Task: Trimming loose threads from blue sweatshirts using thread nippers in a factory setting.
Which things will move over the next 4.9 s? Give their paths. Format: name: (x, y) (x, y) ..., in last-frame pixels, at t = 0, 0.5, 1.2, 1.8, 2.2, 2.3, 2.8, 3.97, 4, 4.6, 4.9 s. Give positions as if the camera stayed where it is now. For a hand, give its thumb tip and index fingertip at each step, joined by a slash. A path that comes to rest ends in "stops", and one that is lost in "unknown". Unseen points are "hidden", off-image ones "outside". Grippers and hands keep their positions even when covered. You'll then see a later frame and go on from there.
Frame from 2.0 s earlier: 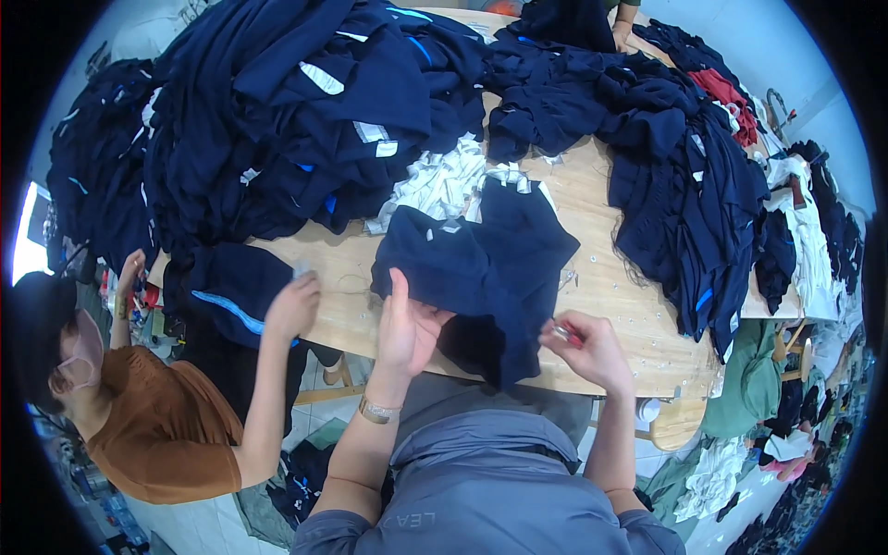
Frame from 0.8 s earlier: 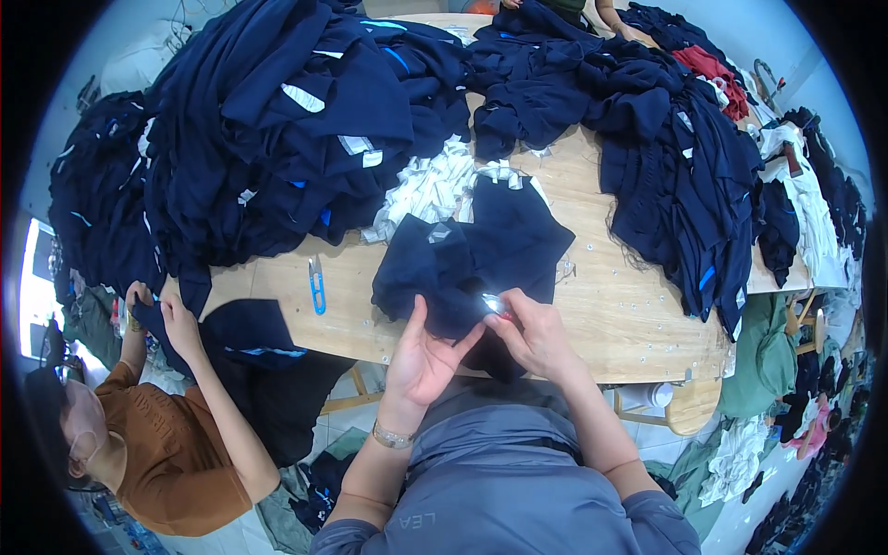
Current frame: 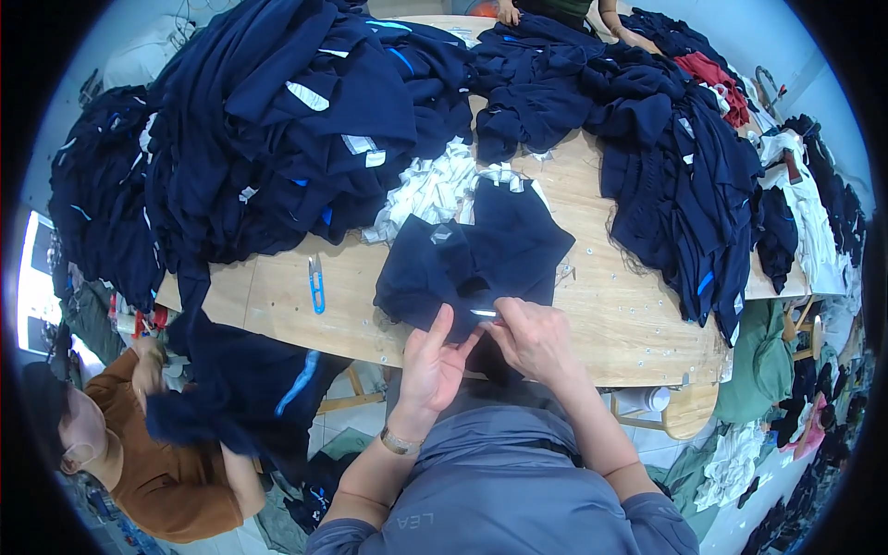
navy blue sweatshirt: (476, 269) (473, 270) (466, 281) (469, 278) (471, 276) (469, 274) (473, 269) (441, 276) (451, 266) (495, 281) (495, 281)
red-handled thread nippers: (487, 315) (485, 314) (506, 312) (521, 305) (527, 294) (504, 308) (487, 323) (586, 204) (624, 210) (612, 322) (571, 295)
left hand: (439, 309)/(456, 302) (441, 311)/(451, 293) (423, 316)/(420, 312) (401, 302)/(427, 284) (427, 303)/(444, 285) (429, 306)/(440, 285) (437, 318)/(432, 295) (366, 332)/(364, 286) (355, 330)/(352, 284) (421, 312)/(405, 309) (478, 316)/(471, 314)
right hand: (486, 324)/(506, 319) (482, 324)/(502, 316) (488, 321)/(488, 321) (494, 314)/(500, 314) (506, 309)/(517, 302) (495, 323)/(510, 314) (479, 337)/(503, 329) (540, 206)/(556, 209) (581, 203)/(594, 211) (593, 309)/(601, 317) (546, 293)/(559, 296)

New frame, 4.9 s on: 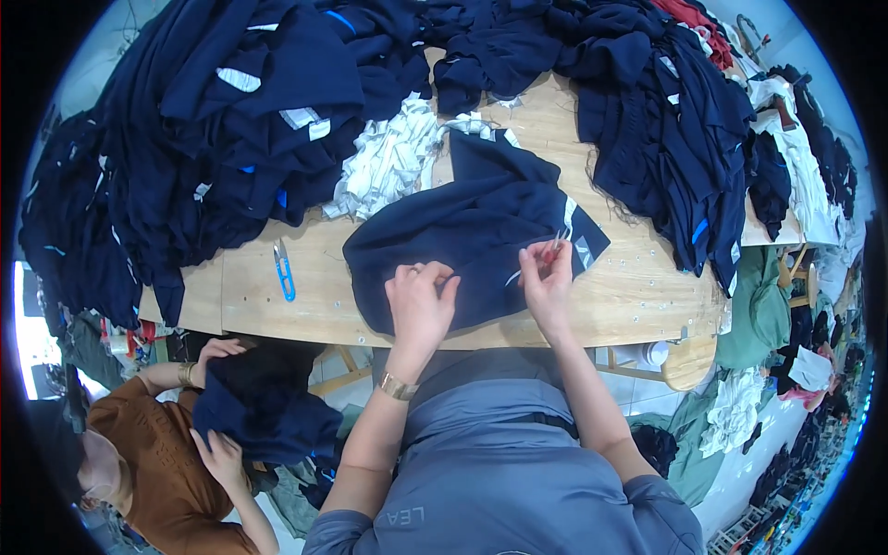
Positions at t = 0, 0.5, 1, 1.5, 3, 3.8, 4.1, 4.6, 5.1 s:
navy blue sweatshirt: (469, 241) (468, 240) (497, 92) (452, 236) (417, 231) (424, 235) (420, 238) (423, 235) (425, 229)
red-handled thread nippers: (554, 250) (588, 193) (803, 179) (587, 319) (520, 249) (535, 268) (584, 271) (559, 299) (546, 317)
left hand: (453, 283)/(445, 281) (365, 280)/(346, 279) (197, 174)/(178, 165) (408, 261)/(392, 250) (488, 351)/(479, 341) (453, 283)/(469, 287) (364, 261)/(380, 257) (402, 248)/(431, 250) (455, 273)/(463, 277)
right hand: (525, 250)/(540, 252) (562, 206)/(579, 204) (776, 141)/(787, 168) (558, 307)/(573, 308) (494, 255)/(516, 251) (507, 273)/(523, 271) (547, 281)/(564, 280) (538, 296)/(552, 294) (525, 310)/(540, 305)

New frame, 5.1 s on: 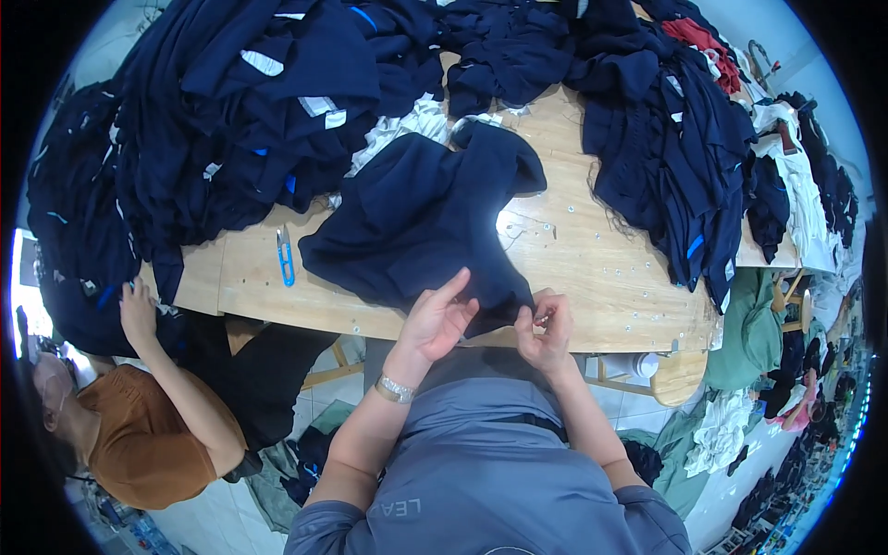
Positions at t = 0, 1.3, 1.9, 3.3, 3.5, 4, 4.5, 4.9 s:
red-handled thread nippers: (541, 321) (484, 286) (480, 286) (501, 302) (537, 261) (539, 235) (512, 279) (504, 262)
left hand: (455, 271)/(463, 276) (428, 268)/(445, 272) (427, 268)/(447, 271) (418, 276)/(457, 271) (434, 276)/(461, 277) (459, 281)/(468, 266) (409, 244)/(423, 254) (411, 248)/(421, 263)
right hand: (521, 312)/(536, 308) (476, 299)/(498, 292) (473, 302)/(496, 293) (479, 291)/(506, 284) (486, 278)/(511, 271) (500, 262)/(521, 256) (476, 282)/(496, 268) (497, 270)/(499, 278)

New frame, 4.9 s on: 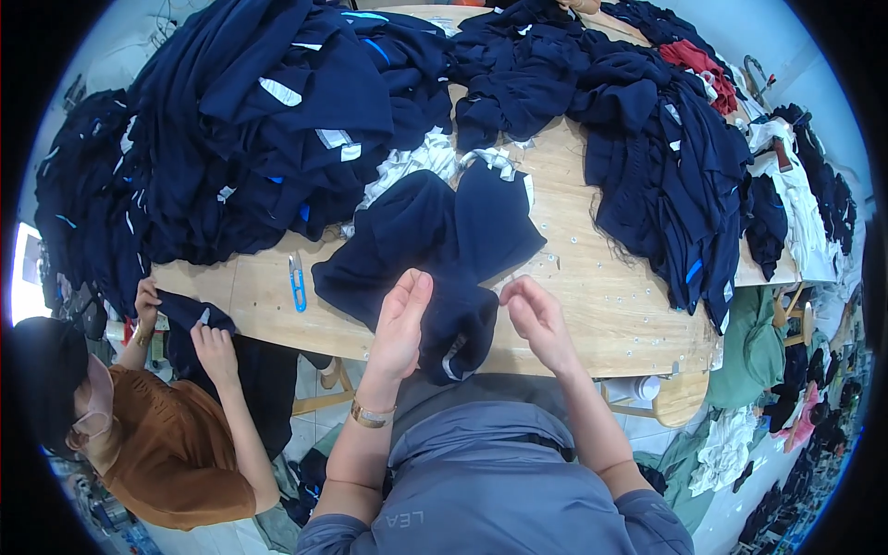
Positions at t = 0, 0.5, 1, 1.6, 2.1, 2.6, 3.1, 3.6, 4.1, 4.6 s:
red-handled thread nippers: (511, 291) (497, 312) (502, 312) (498, 315) (523, 306) (509, 313) (493, 316) (502, 310) (492, 315) (491, 315)
left hand: (424, 278)/(434, 292) (442, 283)/(445, 299) (430, 279)/(445, 289) (437, 283)/(453, 292) (439, 283)/(453, 294) (447, 291)/(445, 294) stops
right hand: (505, 299)/(506, 306) (491, 327)/(512, 316) (490, 327)/(516, 313) (487, 330)/(517, 314) (498, 317)/(516, 300) (493, 322)/(509, 302) (482, 332)/(502, 313) (491, 324)/(509, 312) (487, 328)/(507, 312) (483, 330)/(506, 312)

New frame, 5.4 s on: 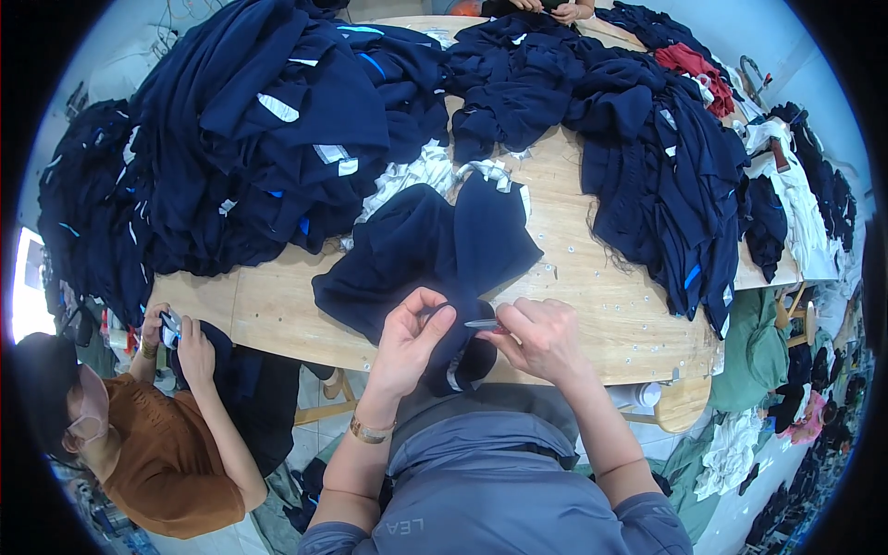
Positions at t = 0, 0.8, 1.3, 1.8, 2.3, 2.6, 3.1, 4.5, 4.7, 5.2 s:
navy blue sweatshirt: (431, 271) (431, 270) (431, 270) (431, 270) (431, 270) (429, 271) (429, 272) (421, 280) (416, 285) (431, 285)
red-handled thread nippers: (486, 325) (496, 324) (486, 325) (527, 287) (532, 289) (502, 311) (513, 334) (517, 262) (520, 277) (541, 254)
left hand: (451, 312)/(449, 310) (450, 309)/(446, 309) (452, 312)/(448, 313) (449, 306)/(449, 303) (449, 305)/(443, 289) (444, 301)/(442, 286) (464, 356)/(464, 353) (441, 279)/(447, 257) (471, 257)/(491, 240) (446, 251)/(451, 259)
right hand: (481, 337)/(509, 326) (487, 337)/(517, 326) (485, 336)/(510, 325) (493, 305)/(513, 297) (496, 291)/(514, 289) (481, 320)/(495, 307) (503, 322)/(505, 302) (496, 258)/(497, 248) (498, 289)/(490, 279) (521, 268)/(515, 268)

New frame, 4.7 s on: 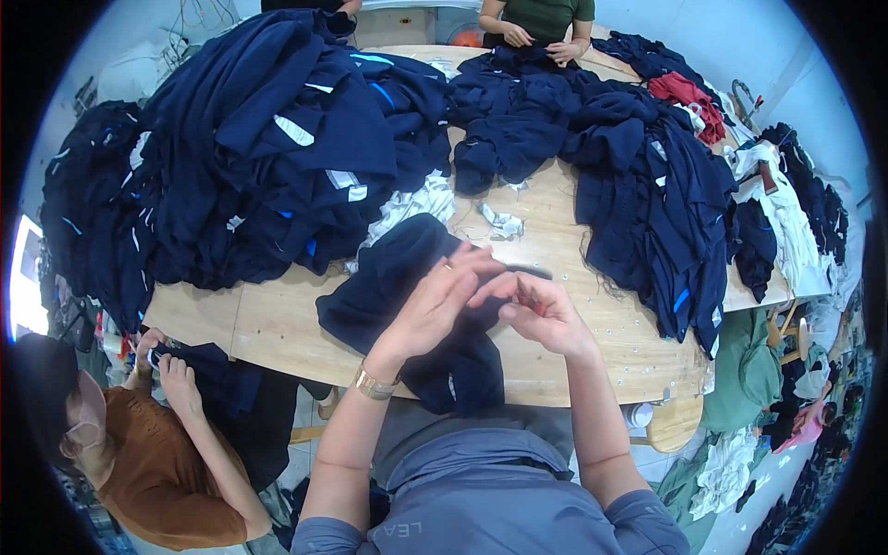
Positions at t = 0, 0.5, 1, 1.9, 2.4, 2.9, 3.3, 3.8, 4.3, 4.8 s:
red-handled thread nippers: (520, 300) (539, 280) (506, 310) (495, 308) (511, 280) (463, 280) (429, 379) (498, 330) (499, 306) (452, 306)
left hand: (475, 281)/(494, 266) (452, 274)/(456, 282) (433, 277)/(437, 285) (434, 280)/(440, 295) (429, 279)/(435, 292) (387, 301)/(383, 299) (399, 322)/(415, 329) (409, 327)/(429, 319) (371, 335)/(406, 329) (413, 353)/(436, 365)
right hand: (499, 311)/(492, 302) (521, 292)/(515, 292) (494, 317)/(512, 311) (482, 320)/(508, 307) (490, 297)/(506, 291) (455, 299)/(469, 294) (433, 372)/(437, 364) (468, 339)/(492, 339) (474, 314)/(489, 314) (436, 322)/(453, 313)

